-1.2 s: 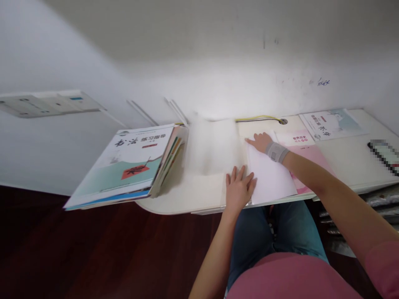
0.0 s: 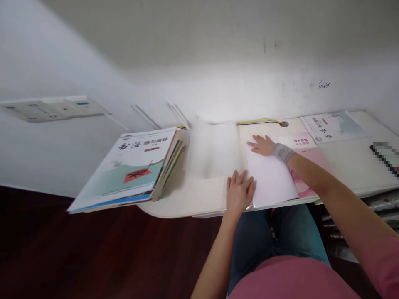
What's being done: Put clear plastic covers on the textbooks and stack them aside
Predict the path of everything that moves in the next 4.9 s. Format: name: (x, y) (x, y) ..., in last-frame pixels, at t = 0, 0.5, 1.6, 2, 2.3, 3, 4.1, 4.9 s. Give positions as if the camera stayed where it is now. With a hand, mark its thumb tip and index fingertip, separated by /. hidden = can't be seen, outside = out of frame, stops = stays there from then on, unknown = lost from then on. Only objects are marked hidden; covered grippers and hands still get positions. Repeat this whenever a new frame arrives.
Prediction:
pink history textbook: (287, 170) (286, 171) (287, 168) (286, 168) (284, 169) (283, 168) (279, 171) (279, 172)
left hand: (253, 184)/(253, 179) (253, 184)/(253, 179) (287, 194)/(273, 177) (279, 195)/(266, 179) (275, 196)/(263, 181) (289, 187)/(276, 169) (295, 188)/(285, 171) (285, 199)/(277, 186)
right hand: (252, 150)/(248, 143) (249, 154)/(246, 144) (296, 169)/(294, 156) (296, 168)/(294, 156) (295, 169)/(294, 156) stops

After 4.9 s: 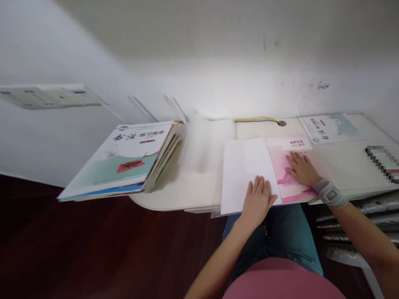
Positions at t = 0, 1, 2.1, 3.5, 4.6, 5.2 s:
pink history textbook: (273, 170) (293, 163) (281, 171) (281, 169) (281, 164) (278, 170)
clear plastic book cover: (273, 172) (293, 163) (282, 169) (280, 167) (280, 161) (277, 168)
left hand: (278, 197)/(270, 184) (296, 183)/(291, 161) (299, 181)/(302, 170) (250, 145)/(245, 148) (251, 132)/(252, 134) (249, 143)/(250, 147)

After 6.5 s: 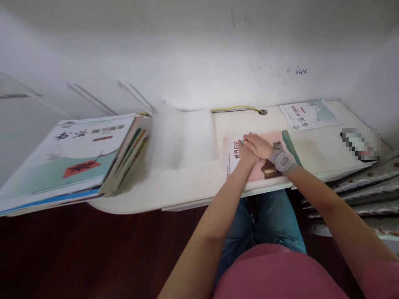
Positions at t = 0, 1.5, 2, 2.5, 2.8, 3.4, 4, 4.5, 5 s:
left hand: (262, 148)/(255, 135) (227, 138)/(219, 129) (229, 137)/(228, 134) (225, 137)/(223, 138) (224, 133)/(220, 139) (224, 139)/(221, 137) (266, 142)/(261, 136) (258, 143)/(255, 135) (238, 137)/(233, 138)
right hand: (250, 139)/(248, 135) (274, 139)/(276, 131) (275, 137)/(273, 131) (282, 130)/(284, 133) (280, 124)/(286, 130) (277, 131)/(283, 135) (275, 128)/(279, 127) (263, 147)/(263, 135) (273, 143)/(274, 133)

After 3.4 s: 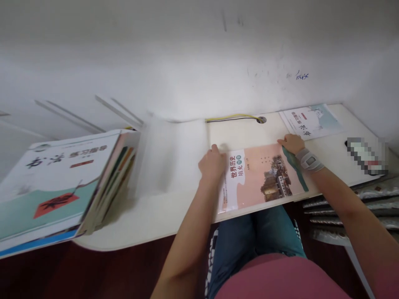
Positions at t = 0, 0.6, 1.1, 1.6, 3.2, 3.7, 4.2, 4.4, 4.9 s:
pink history textbook: (262, 175) (262, 174) (260, 175) (260, 176) (277, 137) (311, 121) (314, 123) stops
clear plastic book cover: (262, 174) (262, 174) (260, 175) (260, 176) (277, 137) (311, 121) (314, 123) stops
left hand: (222, 154)/(218, 150) (267, 155)/(261, 147) (259, 157)/(255, 146) (236, 150)/(231, 150) (243, 146)/(244, 136) (293, 117)/(293, 113) unknown
right hand: (279, 140)/(284, 144) (276, 139)/(280, 137) (264, 160)/(263, 146) (275, 155)/(275, 143) unknown

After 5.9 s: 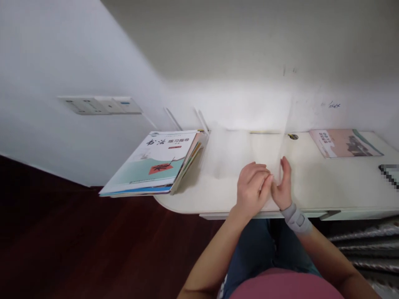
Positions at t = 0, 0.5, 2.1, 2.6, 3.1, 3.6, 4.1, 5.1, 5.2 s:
clear plastic book cover: (265, 141) (276, 158) (279, 173) stops
white and teal calligraphy textbook: (153, 161) (153, 161) hidden (271, 171) (251, 173) stops
left hand: (266, 177)/(269, 180) (225, 184)/(225, 189) unknown
right hand: (272, 177)/(285, 158) (333, 180)/(324, 166) (317, 197)/(315, 187) stops

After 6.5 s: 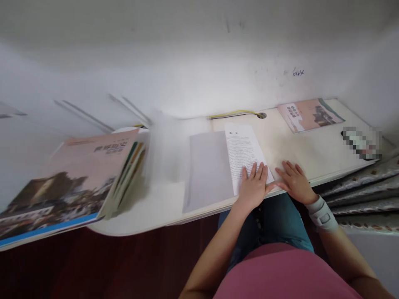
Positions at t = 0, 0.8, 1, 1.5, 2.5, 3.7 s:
white and teal calligraphy textbook: (228, 165) (232, 163) stops
right hand: (277, 182)/(276, 169) (280, 183)/(278, 166) (281, 181)/(279, 164) (284, 178)/(282, 163) (287, 169)/(284, 158) (283, 173)/(277, 166)

